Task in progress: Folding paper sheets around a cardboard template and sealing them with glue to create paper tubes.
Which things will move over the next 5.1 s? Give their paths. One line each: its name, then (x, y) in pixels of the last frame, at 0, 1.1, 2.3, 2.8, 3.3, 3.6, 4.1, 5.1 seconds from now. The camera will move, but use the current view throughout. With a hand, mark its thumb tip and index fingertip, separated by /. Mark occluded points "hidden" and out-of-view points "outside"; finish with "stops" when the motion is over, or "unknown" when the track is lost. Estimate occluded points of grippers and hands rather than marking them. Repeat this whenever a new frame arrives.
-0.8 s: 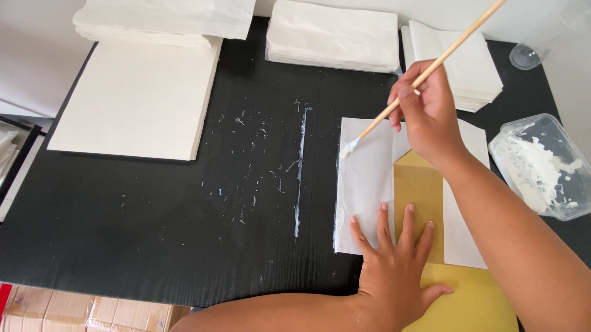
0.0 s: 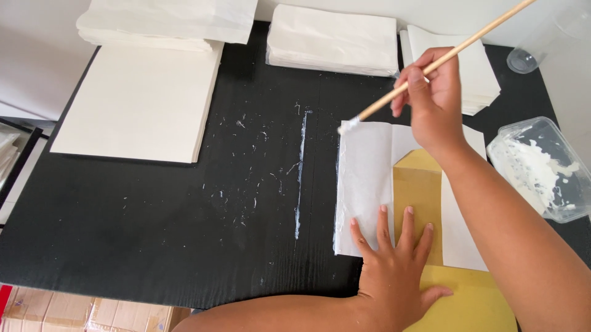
long wooden glue brush: (436, 64) (404, 65) (499, 63) outside outside outside (441, 78) (433, 70)
right hand: (413, 68)/(417, 69) (395, 54)/(403, 63) (505, 53)/(516, 56) outside outside outside (410, 92)/(414, 93) (400, 86)/(404, 86)

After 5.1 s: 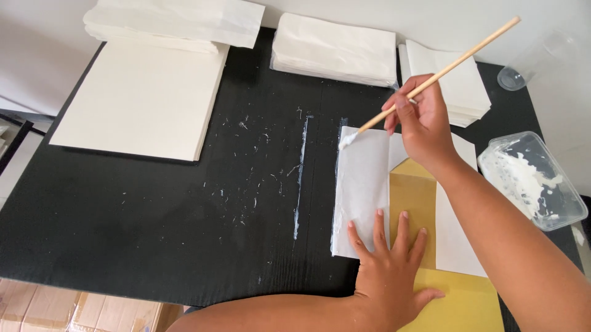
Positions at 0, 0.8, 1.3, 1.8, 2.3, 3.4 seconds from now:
long wooden glue brush: (429, 81) (432, 77) (436, 74) (442, 78) (437, 73) (427, 77)
right hand: (398, 95)/(401, 95) (404, 86)/(410, 87) (404, 79)/(411, 81) (411, 83)/(419, 86) (410, 79)/(417, 83) (402, 84)/(409, 87)

